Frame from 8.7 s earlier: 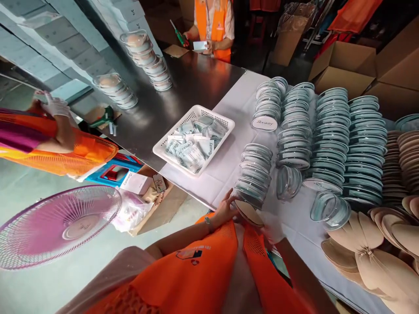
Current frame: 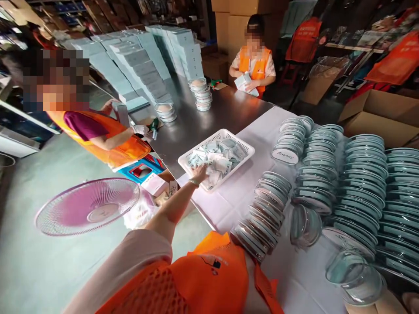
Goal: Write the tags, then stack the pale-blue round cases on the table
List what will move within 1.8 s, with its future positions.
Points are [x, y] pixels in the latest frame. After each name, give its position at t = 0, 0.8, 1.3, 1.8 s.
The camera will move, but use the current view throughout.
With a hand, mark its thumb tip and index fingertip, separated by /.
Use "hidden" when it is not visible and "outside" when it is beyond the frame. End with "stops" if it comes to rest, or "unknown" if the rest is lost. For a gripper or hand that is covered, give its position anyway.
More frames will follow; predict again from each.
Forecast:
beige adhesive bra cups: hidden hidden [287, 223] [294, 195]
small printed sachet: [198, 160] [277, 229] hidden hidden
left hand: [213, 175]/[206, 167] [273, 217]/[267, 219] [284, 216]/[280, 199] [268, 199]/[262, 192]

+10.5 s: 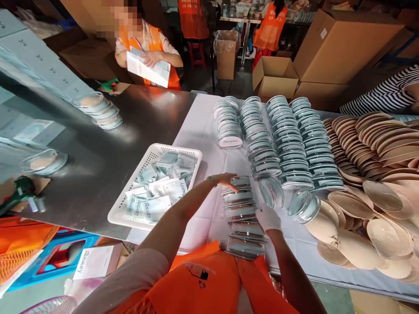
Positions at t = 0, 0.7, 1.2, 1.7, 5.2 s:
stack of pale-blue round cases: [241, 216] [245, 216] [247, 215] [249, 221] [248, 211]
left hand: [237, 191]/[240, 175] [244, 207]/[245, 205] [248, 206]/[248, 206] [250, 217]/[257, 204] [242, 253]/[238, 224]

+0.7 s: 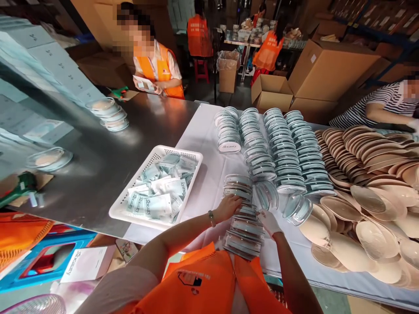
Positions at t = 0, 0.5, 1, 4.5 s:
left hand: [241, 207]/[242, 206] [245, 206]/[245, 207] [247, 216]/[253, 204] [238, 252]/[235, 224]

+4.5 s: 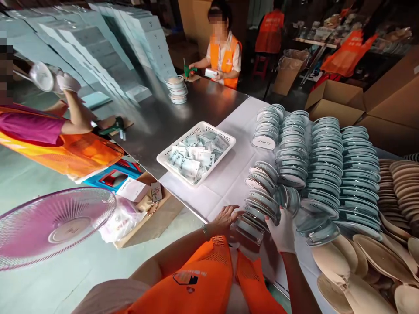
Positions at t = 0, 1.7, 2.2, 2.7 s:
stack of pale-blue round cases: [255, 214] [231, 174] [226, 165] [221, 169]
clear round case with pale-blue rim: [288, 200] [288, 200] [288, 200] [283, 192]
left hand: [239, 238]/[244, 213] [212, 181]/[222, 180] [214, 189]/[215, 189] unknown
right hand: [266, 216]/[278, 207] [242, 166]/[240, 157] [230, 178]/[228, 164] [293, 199]/[287, 189]

